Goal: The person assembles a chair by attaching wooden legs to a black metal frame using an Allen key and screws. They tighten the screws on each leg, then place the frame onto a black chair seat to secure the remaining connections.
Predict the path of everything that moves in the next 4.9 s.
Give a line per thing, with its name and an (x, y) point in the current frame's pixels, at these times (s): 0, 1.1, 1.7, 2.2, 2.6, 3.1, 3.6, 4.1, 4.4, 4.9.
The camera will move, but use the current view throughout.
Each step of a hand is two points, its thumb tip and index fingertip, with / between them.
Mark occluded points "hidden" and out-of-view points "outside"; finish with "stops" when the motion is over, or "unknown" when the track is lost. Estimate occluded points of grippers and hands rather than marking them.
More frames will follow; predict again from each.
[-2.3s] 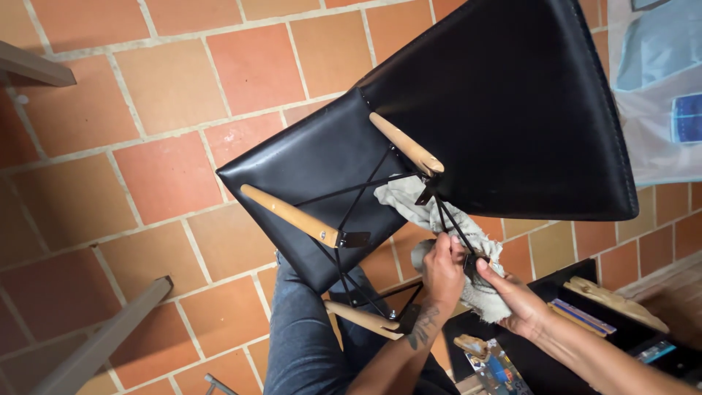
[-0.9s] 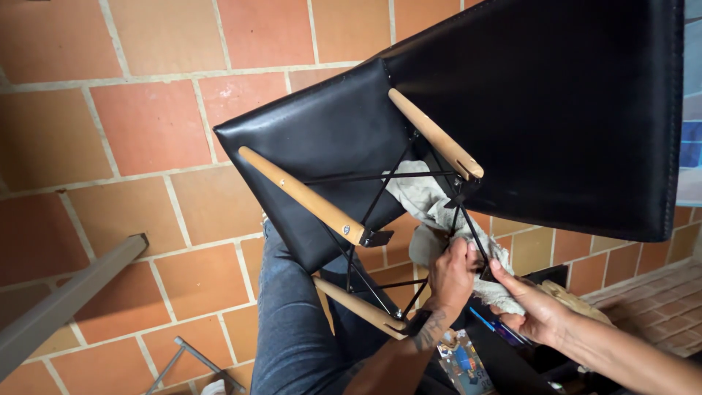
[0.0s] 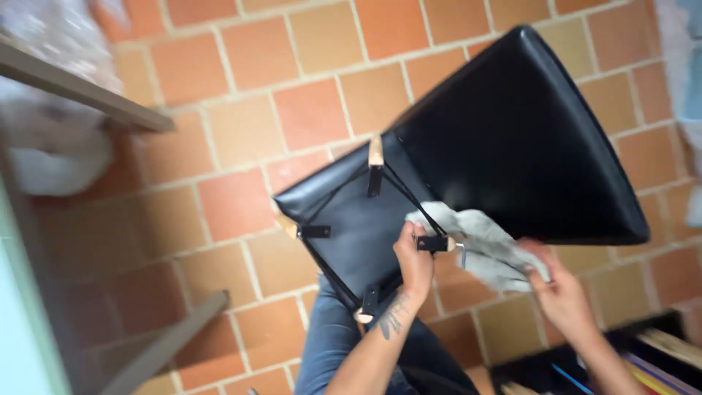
chair base with wooden legs and black metal frame: (367, 233) (369, 226) (377, 221) (384, 229) (383, 228) (386, 229) (388, 228) (390, 228) (388, 230) (384, 236)
grey cloth rag: (485, 248) (472, 229) (463, 236) (472, 241) (473, 237) (478, 234) (477, 232) (479, 233) (473, 229) (502, 240)
left hand: (417, 227)/(417, 246) (416, 214)/(421, 233) (407, 204)/(406, 221) (446, 231)/(428, 226) (441, 224)/(426, 227) (452, 244)/(440, 222) (453, 238)/(452, 221) (456, 242)/(449, 224) (454, 250)/(442, 232) (420, 247)/(417, 227)
right hand: (526, 266)/(523, 245) (492, 220)/(484, 208) (451, 234)/(444, 237) (449, 234)/(445, 242) (455, 229)/(450, 239) (456, 231)/(453, 242) (456, 232)/(453, 243) (460, 230)/(458, 241) (455, 238)/(457, 220) (436, 238)/(436, 221)

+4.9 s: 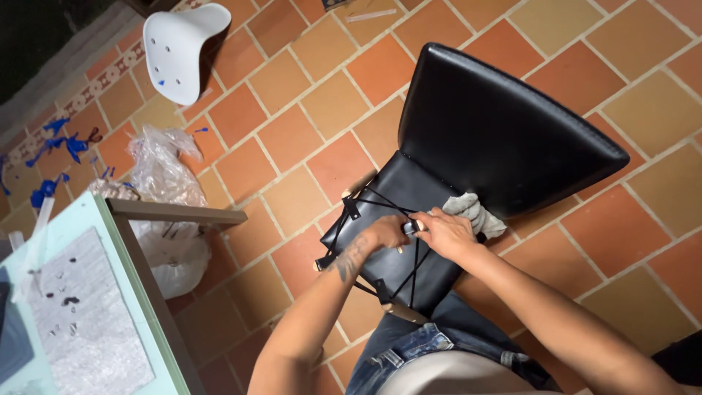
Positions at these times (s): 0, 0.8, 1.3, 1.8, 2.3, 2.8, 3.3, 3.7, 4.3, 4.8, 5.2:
chair base with wooden legs and black metal frame: (378, 247) (373, 245) (374, 242) (381, 253) (386, 236) (388, 222) (379, 251) (378, 257) (383, 254) (369, 242) (368, 240)
grey cloth rag: (474, 215) (441, 214) (431, 225) (451, 253) (469, 260) (466, 266) (448, 261) (422, 265) (436, 247) (456, 246) (434, 262)
silver Allen key: hidden hidden hidden (448, 251) hidden hidden hidden hidden hidden outside outside
small metal wrench: hidden (384, 247) (387, 307) hidden hidden hidden hidden hidden hidden hidden hidden
left hand: (414, 246)/(410, 232) (380, 237)/(395, 238) (399, 304)/(394, 295) (393, 321)/(389, 312) (380, 296)/(368, 287) (370, 269)/(364, 258) (366, 280)/(356, 298) (380, 288)/(365, 311) (382, 295)/(367, 315) (362, 279)/(345, 294) (325, 283)/(317, 293)
right hand: (416, 234)/(413, 220) (426, 236)/(423, 222) (431, 232)/(427, 215) (460, 242)/(445, 228) (455, 226)/(454, 214) (443, 247)/(442, 232) (435, 268)/(433, 259) (413, 266)/(436, 257) (425, 274)/(450, 276) (463, 222)/(457, 215) (408, 233)/(418, 240)

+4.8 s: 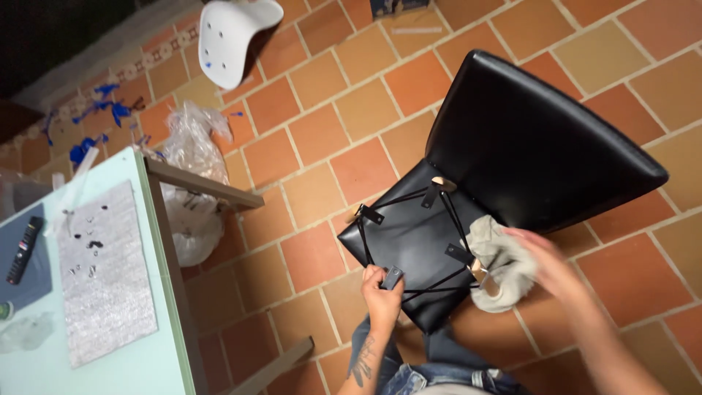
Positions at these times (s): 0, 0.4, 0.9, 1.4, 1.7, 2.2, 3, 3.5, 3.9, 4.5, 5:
chair base with wooden legs and black metal frame: (417, 244) (420, 240) (459, 280) (454, 283) (451, 267) (447, 285) outside outside outside outside outside
grey cloth rag: (500, 263) (478, 274) (560, 328) (546, 291) (535, 294) (535, 310) outside outside outside outside outside
left hand: (404, 277)/(387, 288) (376, 272)/(369, 280) (373, 291)/(355, 313) (373, 302)/(355, 326) (376, 289)/(355, 307) (398, 276)/(379, 287) outside outside outside outside outside
right hand: (510, 241)/(504, 234) (456, 242)/(464, 251) (554, 265)/(550, 228) (552, 249)/(547, 231) (544, 258)/(548, 229) (549, 278)/(557, 259) outside outside outside outside outside

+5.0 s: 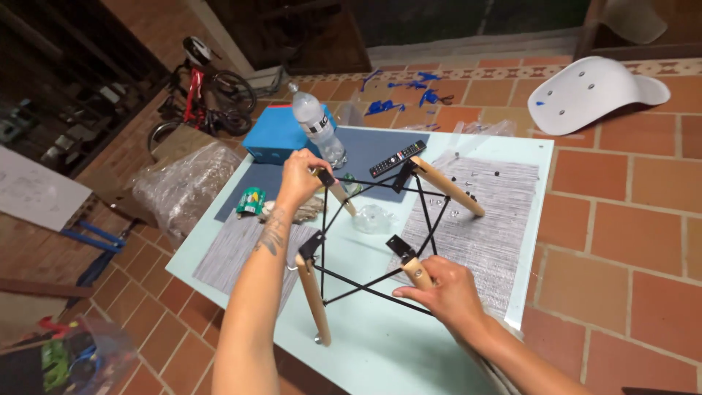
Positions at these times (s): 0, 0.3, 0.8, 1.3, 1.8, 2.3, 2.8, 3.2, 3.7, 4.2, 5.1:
grey cloth rag: (494, 371) (494, 378) (477, 369) (466, 366) (443, 352) (435, 343) (436, 347) (433, 347) stops
small metal wrench: hidden hidden hidden hidden hidden hidden hidden (371, 242) (384, 232) (374, 219) hidden
left hand: (340, 180)/(332, 171) (330, 183)/(330, 168) (393, 237)/(403, 225) (409, 257)/(409, 232) (389, 242)/(400, 218) (407, 242)/(416, 223) (397, 241)/(407, 216) (360, 234)/(373, 223) (375, 227)/(383, 227) (365, 208)/(368, 213) (429, 235)/(443, 230)
right hand: (394, 293)/(422, 283) (397, 286)/(424, 281) (411, 278)/(427, 263) (417, 268)/(430, 274) (421, 262)/(436, 272) (424, 263)/(439, 271) (425, 263)/(440, 271) (424, 263)/(444, 279) (426, 265)/(438, 272) (432, 263)/(444, 271) (434, 263)/(448, 274)

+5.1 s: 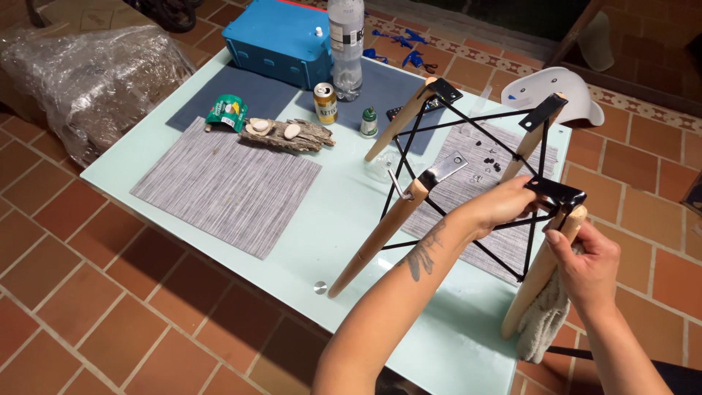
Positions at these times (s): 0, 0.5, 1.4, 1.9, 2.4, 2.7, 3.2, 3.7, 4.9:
chair base with wooden legs and black metal frame: (469, 187) (468, 193) (487, 175) (482, 177) (484, 173) (485, 171) (485, 172) (497, 176) (499, 180)
grey cloth rag: (543, 318) (542, 322) (603, 328) (475, 326) (512, 330) stops
silver Allen key: (396, 185) (396, 185) (396, 185) (396, 185) (407, 152) (448, 167) (513, 189) (574, 210) (569, 208)
left hand: (532, 198)/(551, 194) (583, 199)/(525, 180) (584, 224)/(537, 191) (584, 219)/(545, 189) (584, 205)/(539, 181) (586, 204)/(536, 170) (593, 208)/(547, 175) (586, 225)/(546, 182) (598, 233)/(552, 189)
right hand: (550, 230)/(556, 243) (539, 233)/(551, 253) (659, 275)/(641, 278) (455, 294)/(455, 278) (407, 164)/(421, 153) (397, 155)/(408, 156) (413, 212)/(413, 222) (596, 196)/(575, 207) (569, 215)/(584, 200)

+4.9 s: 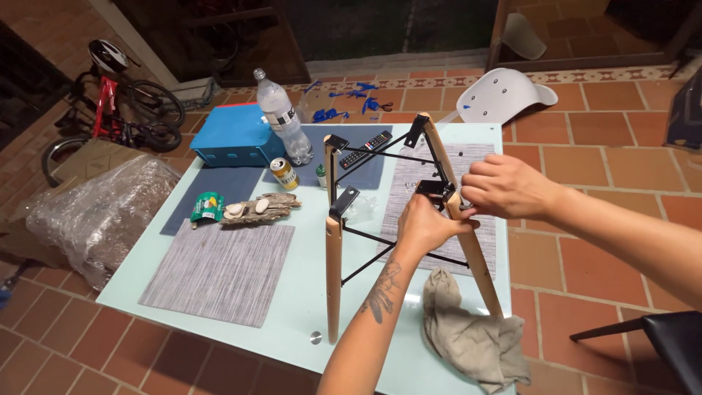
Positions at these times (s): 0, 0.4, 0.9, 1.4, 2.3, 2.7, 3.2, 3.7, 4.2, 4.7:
grey cloth rag: (472, 338) (472, 338) (472, 338) (532, 303) (482, 301) (483, 300) (485, 302) (482, 299) (483, 302) (492, 301)
silver Allen key: (465, 205) (472, 199) (481, 191) (481, 191) hidden hidden hidden hidden hidden hidden
left hand: (479, 222)/(443, 194) (477, 223)/(440, 196) (477, 217)/(443, 194) (481, 215)/(450, 194) (478, 216)/(447, 197) (473, 214)/(445, 195) (451, 183)/(455, 193) (458, 185)/(453, 192) (455, 182)/(455, 182) (453, 182)/(459, 189)
right hand: (463, 213)/(477, 194) (465, 219)/(479, 199) (500, 308)/(519, 330) (610, 282)/(596, 245) (473, 214)/(491, 208) (470, 205)/(485, 214) (471, 205)/(486, 208) (465, 206)/(483, 213) (465, 202)/(478, 217) (492, 215)/(501, 202)

